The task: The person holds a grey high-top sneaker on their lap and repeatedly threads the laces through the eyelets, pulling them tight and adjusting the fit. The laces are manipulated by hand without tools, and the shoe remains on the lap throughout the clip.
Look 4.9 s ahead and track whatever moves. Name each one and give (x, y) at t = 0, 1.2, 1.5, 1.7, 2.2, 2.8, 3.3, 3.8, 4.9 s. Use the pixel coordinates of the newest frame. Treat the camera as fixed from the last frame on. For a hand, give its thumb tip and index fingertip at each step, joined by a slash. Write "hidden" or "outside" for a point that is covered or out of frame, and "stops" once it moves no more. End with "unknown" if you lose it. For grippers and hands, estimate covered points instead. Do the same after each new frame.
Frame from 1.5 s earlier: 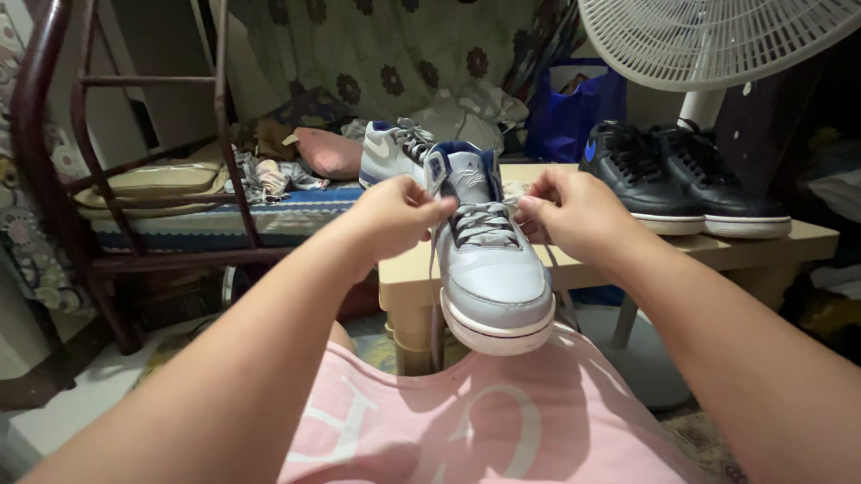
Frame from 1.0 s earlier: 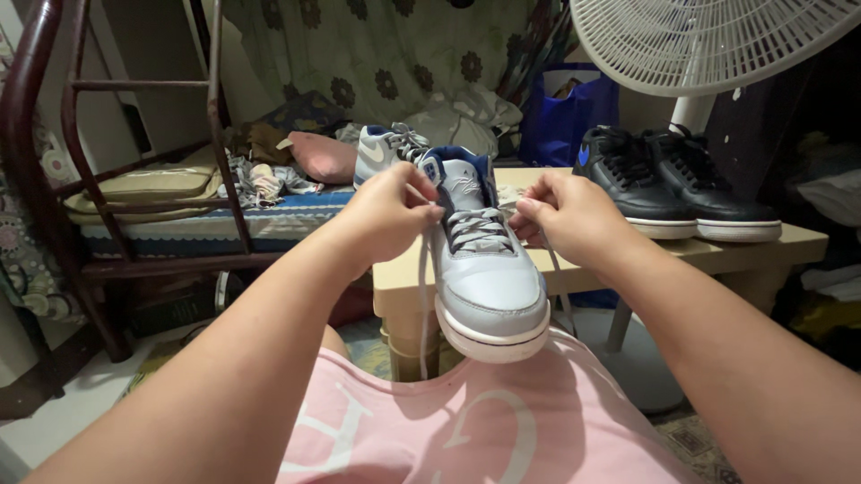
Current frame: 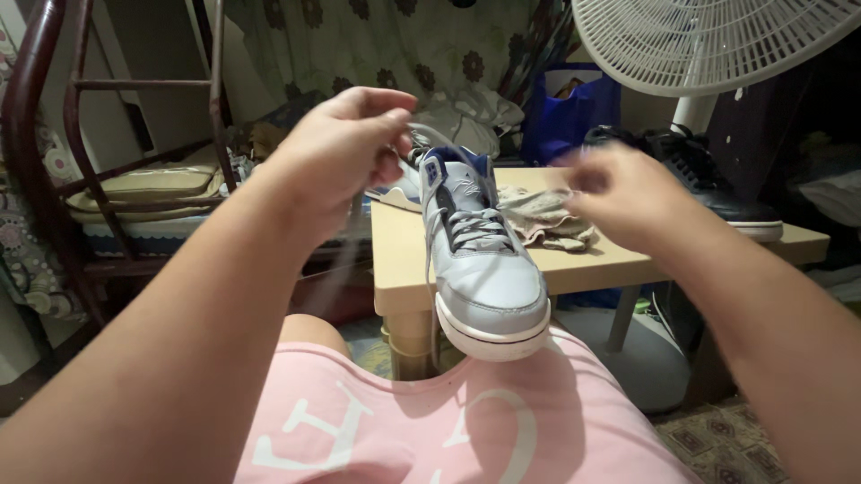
grey shoelace: (464, 202) (462, 227) (468, 225) (470, 227) (463, 232) (454, 228) (442, 229) (430, 206) (464, 223)
left hand: (416, 115)/(425, 109) (445, 181)/(433, 168) (428, 195)/(418, 197) (456, 201)/(424, 201) (461, 198)/(424, 197) (413, 193)/(407, 197) (353, 210)/(330, 190) (260, 174)/(244, 181) (430, 192)/(421, 166)
right hand: (556, 206)/(552, 185) (485, 211)/(478, 202) (494, 192)/(487, 187) (478, 196)/(478, 190) (460, 195)/(458, 199) (465, 199)/(462, 191) (535, 204)/(479, 197) (532, 210)/(484, 197) (521, 217)/(481, 190)

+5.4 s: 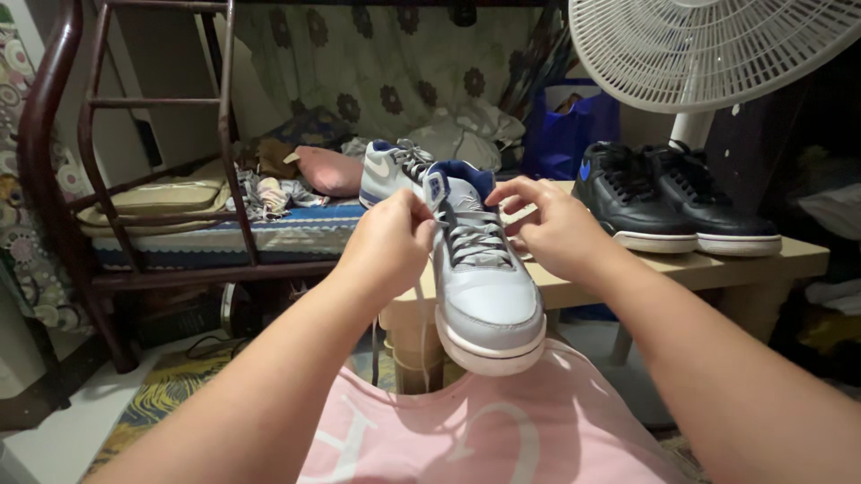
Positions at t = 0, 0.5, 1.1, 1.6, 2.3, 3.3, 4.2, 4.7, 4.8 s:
grey high-top sneaker: (482, 269) (490, 274) (479, 273) (457, 269) (456, 265) (441, 261) stops
grey shoelace: (471, 242) (476, 243) (458, 242) (458, 242) (458, 242) (442, 185) (433, 213) (440, 240) (443, 244)
left hand: (432, 224)/(423, 222) (469, 184)/(445, 171) (444, 174)/(446, 180) (441, 175)/(441, 175) (431, 171)/(420, 160) (380, 96)/(404, 90) (320, 76)/(339, 69) (405, 156)/(423, 145) (432, 182)/(440, 166)
right hand: (523, 230)/(494, 206) (520, 228)/(490, 206) (506, 204)/(494, 189) (446, 177)/(456, 182) (440, 164)/(442, 166) (481, 215)/(473, 192) (453, 241)/(449, 256) (490, 221)/(484, 213) (485, 227)/(481, 215)

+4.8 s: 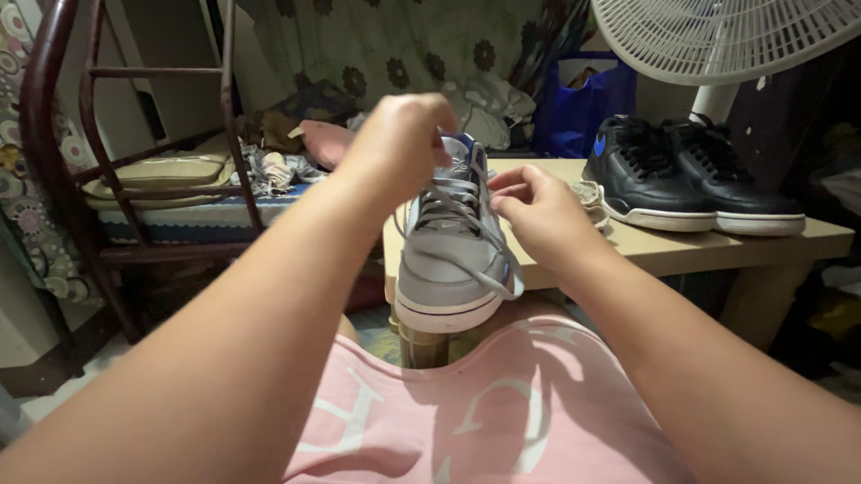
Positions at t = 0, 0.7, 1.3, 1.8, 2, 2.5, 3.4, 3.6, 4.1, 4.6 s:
grey shoelace: (453, 218) (463, 223) (468, 228) (468, 226) (470, 226) (465, 227) (470, 224) (470, 205) (456, 204) (467, 203)
left hand: (443, 153)/(451, 137) (434, 172)/(446, 171) (447, 185)/(460, 181) (448, 180)/(460, 175) (450, 180)/(464, 176) (445, 178)/(457, 174) (460, 179)/(457, 152) (447, 152)/(438, 126) (446, 132)/(453, 113) (457, 140)/(455, 143)
right hand: (496, 202)/(493, 189) (491, 208)/(487, 191) (491, 196)/(485, 183) (492, 197)/(484, 187) (495, 198)/(485, 191) (495, 202)/(482, 194) (481, 185)/(486, 182) (528, 189)/(530, 186) (509, 199)/(520, 179) (563, 202)/(575, 188)

